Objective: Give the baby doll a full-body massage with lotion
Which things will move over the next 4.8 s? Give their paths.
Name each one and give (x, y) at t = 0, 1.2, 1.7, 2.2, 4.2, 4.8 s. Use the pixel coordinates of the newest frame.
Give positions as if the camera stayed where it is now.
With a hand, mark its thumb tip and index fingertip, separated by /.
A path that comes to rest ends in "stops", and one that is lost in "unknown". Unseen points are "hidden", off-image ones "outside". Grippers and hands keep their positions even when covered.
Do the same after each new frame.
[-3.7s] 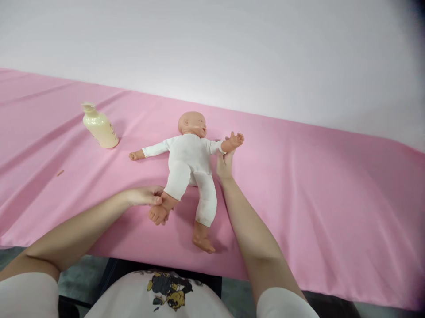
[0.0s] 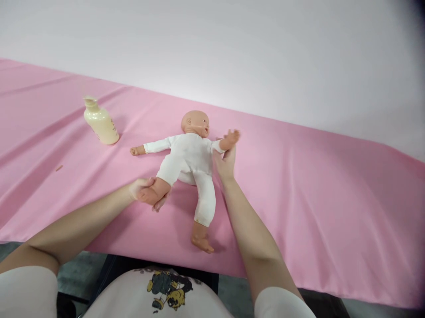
right hand: (214, 150)/(226, 136) (230, 148)/(237, 143) (220, 148)/(233, 135) (203, 158)/(194, 152) (199, 159)/(195, 151) (236, 146)/(238, 140)

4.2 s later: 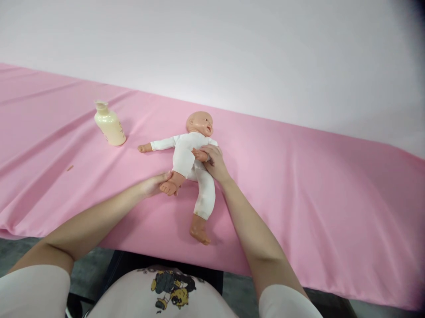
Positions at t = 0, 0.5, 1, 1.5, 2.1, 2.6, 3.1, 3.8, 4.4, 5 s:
left hand: (169, 170)/(179, 184) (166, 212)/(177, 212) (168, 207)/(180, 209) (170, 171)/(174, 188) (172, 193)/(178, 205) (170, 208)/(162, 216) (171, 198)/(181, 210) (171, 173)/(184, 182) (167, 214)/(182, 220) (170, 186)/(183, 200)
right hand: (203, 159)/(199, 152) (239, 147)/(241, 141) (239, 145)/(252, 138) (206, 155)/(206, 142) (214, 152)/(220, 136) (237, 150)/(234, 148) (230, 147)/(241, 139) (211, 156)/(204, 149) (232, 146)/(236, 141) (225, 148)/(234, 138)

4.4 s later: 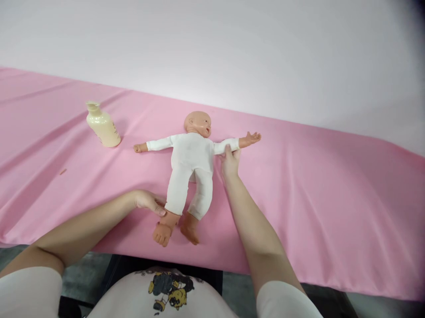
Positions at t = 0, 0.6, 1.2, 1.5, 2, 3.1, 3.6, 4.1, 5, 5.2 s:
left hand: (163, 216)/(179, 221) (166, 187)/(180, 201) (169, 179)/(181, 191) (166, 206)/(178, 220) (159, 216)/(170, 224) (163, 185)/(176, 193) (152, 219)/(161, 222) (156, 184)/(169, 200) (159, 189)/(172, 202) (155, 206)/(172, 212)
right hand: (228, 145)/(232, 140) (221, 147)/(230, 137) (206, 156)/(198, 150) (216, 148)/(224, 137) (227, 147)/(227, 146) (204, 156)/(200, 146) (226, 146)/(226, 146) (218, 147)/(225, 138) (208, 152)/(210, 141) (222, 146)/(227, 140)

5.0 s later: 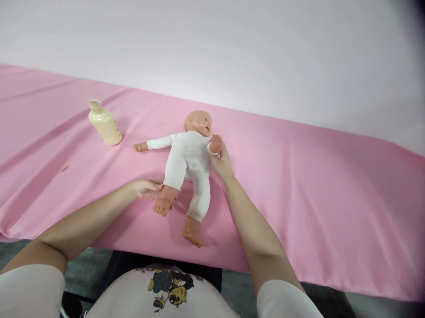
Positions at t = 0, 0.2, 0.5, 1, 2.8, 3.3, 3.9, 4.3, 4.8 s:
left hand: (160, 186)/(173, 200) (156, 203)/(173, 210) (155, 208)/(172, 212) (160, 184)/(174, 199) (168, 192)/(178, 202) (177, 177)/(176, 163) (217, 143)/(217, 133) (213, 145)/(221, 143) (216, 145)/(222, 146)
right hand: (209, 151)/(212, 140) (223, 145)/(229, 139) (227, 147)/(231, 145) (220, 146)/(227, 138) unknown

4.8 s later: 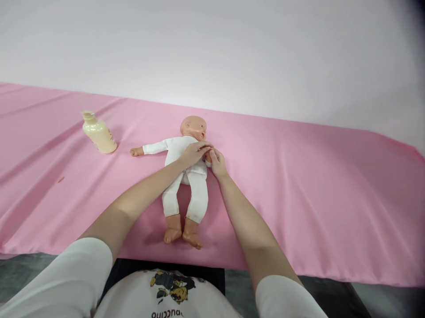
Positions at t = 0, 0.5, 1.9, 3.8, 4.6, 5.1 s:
right hand: (210, 150)/(203, 153) (214, 147)/(204, 153) (208, 151)/(206, 153) (216, 151)/(233, 136) (193, 153)/(196, 143) (198, 151)/(195, 145)

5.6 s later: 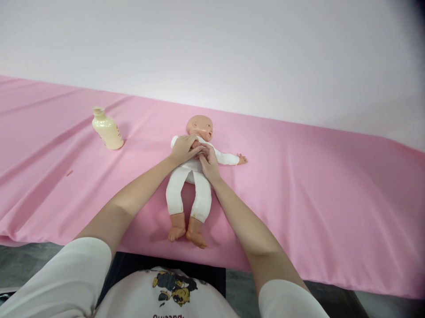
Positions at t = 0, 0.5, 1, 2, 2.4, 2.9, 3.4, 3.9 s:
right hand: (200, 153)/(201, 145) (200, 153)/(202, 144) (200, 153)/(200, 147) (173, 212)/(162, 200) (177, 234)/(172, 232) (197, 175)/(191, 174) (191, 174)/(198, 154) (196, 170)/(192, 154)

